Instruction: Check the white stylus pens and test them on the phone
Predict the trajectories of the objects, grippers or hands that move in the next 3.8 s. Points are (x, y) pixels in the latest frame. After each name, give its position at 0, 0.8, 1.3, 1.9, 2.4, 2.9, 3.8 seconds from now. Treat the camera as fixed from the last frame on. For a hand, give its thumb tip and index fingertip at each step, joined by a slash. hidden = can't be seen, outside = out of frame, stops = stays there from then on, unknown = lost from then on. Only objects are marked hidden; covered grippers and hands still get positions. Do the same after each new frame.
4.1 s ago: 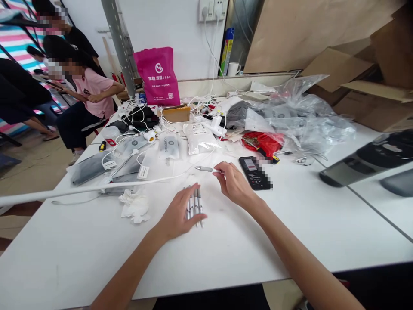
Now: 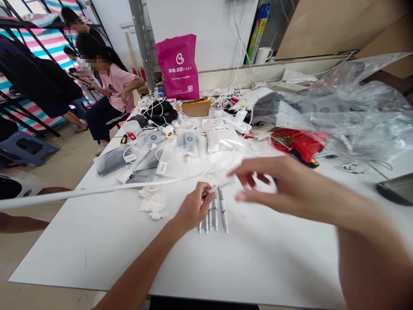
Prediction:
white stylus pen with grey grip: (217, 187) hidden hidden (220, 190) (225, 190) (227, 191) (227, 169)
left hand: (214, 194)/(211, 191) (210, 192)/(215, 189) (213, 193)/(218, 187) (214, 194)/(217, 192) (213, 195)/(219, 190) stops
right hand: (236, 195)/(232, 178) (230, 190)/(219, 187) (227, 190)/(219, 188) (229, 198)/(227, 181) unknown

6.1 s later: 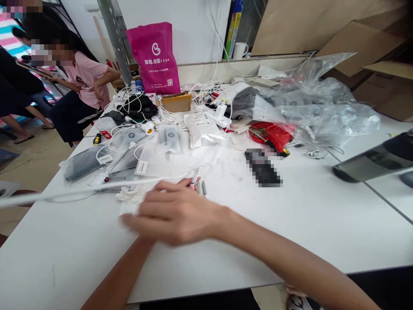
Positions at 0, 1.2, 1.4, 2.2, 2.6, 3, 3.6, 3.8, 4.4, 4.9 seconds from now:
white stylus pen with grey grip: hidden (198, 183) (198, 185) (200, 183) (199, 181) (200, 182) (206, 174) (207, 175) (244, 166) (248, 167)
right hand: (148, 229)/(134, 221) (203, 187)/(201, 184) (203, 188)/(204, 187) (204, 186)/(202, 184) (204, 184)/(203, 181) (204, 184)/(202, 186) (212, 172)/(210, 171) (212, 170)/(210, 174) (252, 146)/(254, 159) (261, 144)/(259, 160)

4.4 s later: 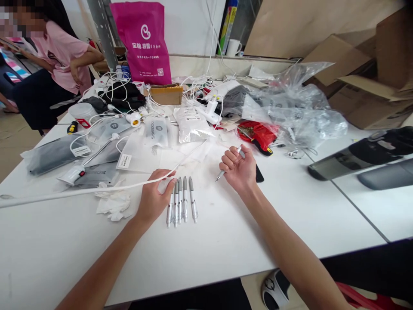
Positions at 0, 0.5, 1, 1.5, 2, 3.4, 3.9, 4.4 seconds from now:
white stylus pen with grey grip: (230, 164) (234, 164) (232, 167) (213, 158) (198, 184) (201, 190) stops
white stylus pen with grey grip: (170, 208) (170, 208) (170, 208) (170, 208) (164, 208) (240, 154) (235, 158) (214, 160)
left hand: (175, 180)/(176, 175) (174, 179)/(175, 175) (173, 182)/(173, 177) (172, 185)/(172, 183) (175, 189)/(176, 186) (179, 178)/(178, 183) (179, 181)/(179, 182) (176, 180)/(177, 177)
right hand: (239, 143)/(240, 157) (247, 141)/(245, 158) (245, 143)/(243, 160) (220, 153)/(212, 158) (190, 194)/(202, 195) (260, 138)/(249, 158) (258, 136)/(242, 161) (223, 151)/(208, 158)

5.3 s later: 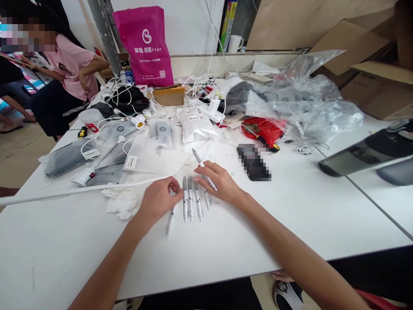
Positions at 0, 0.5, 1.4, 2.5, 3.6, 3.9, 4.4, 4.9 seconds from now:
white stylus pen with grey grip: (204, 170) (208, 166) (238, 145) (194, 173) (199, 171) stops
white stylus pen with grey grip: (172, 217) (197, 176) (237, 158) (189, 183) (172, 198) (182, 202) (186, 198) (186, 198)
white stylus pen with grey grip: (185, 199) (185, 199) (185, 199) (185, 199) (185, 199) (178, 204) (191, 201) (191, 201)
left hand: (181, 191)/(178, 191) (184, 176)/(182, 180) (183, 174)/(184, 181) (173, 170)/(172, 173) (174, 181)/(168, 175) (185, 182)/(181, 180) (182, 178)/(175, 174) (174, 155)/(170, 141)
right hand: (196, 180)/(194, 175) (203, 177)/(196, 175) (262, 134)/(254, 156) (187, 198)/(181, 173) (194, 181)/(197, 180) stops

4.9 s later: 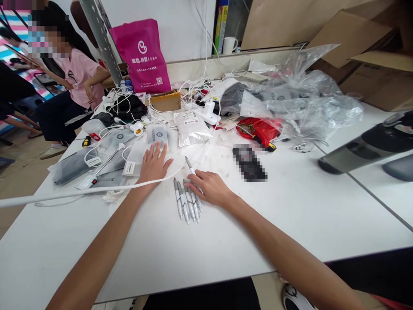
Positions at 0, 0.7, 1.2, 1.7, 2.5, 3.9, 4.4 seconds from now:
white stylus pen with grey grip: (193, 173) (192, 174) (189, 175) (186, 178) (178, 182) (185, 181) (182, 184)
left hand: (170, 160)/(165, 146) (170, 158)/(168, 148) (182, 175)/(181, 163) (174, 171)/(171, 162) (164, 174)/(170, 159) (171, 176)/(173, 182) (168, 176)/(164, 195)
right hand: (186, 185)/(190, 182) (186, 185)/(190, 183) (184, 188)/(187, 185) (186, 195)/(181, 188) (187, 199)/(182, 183) (187, 185)/(188, 185) (186, 188)/(188, 187)

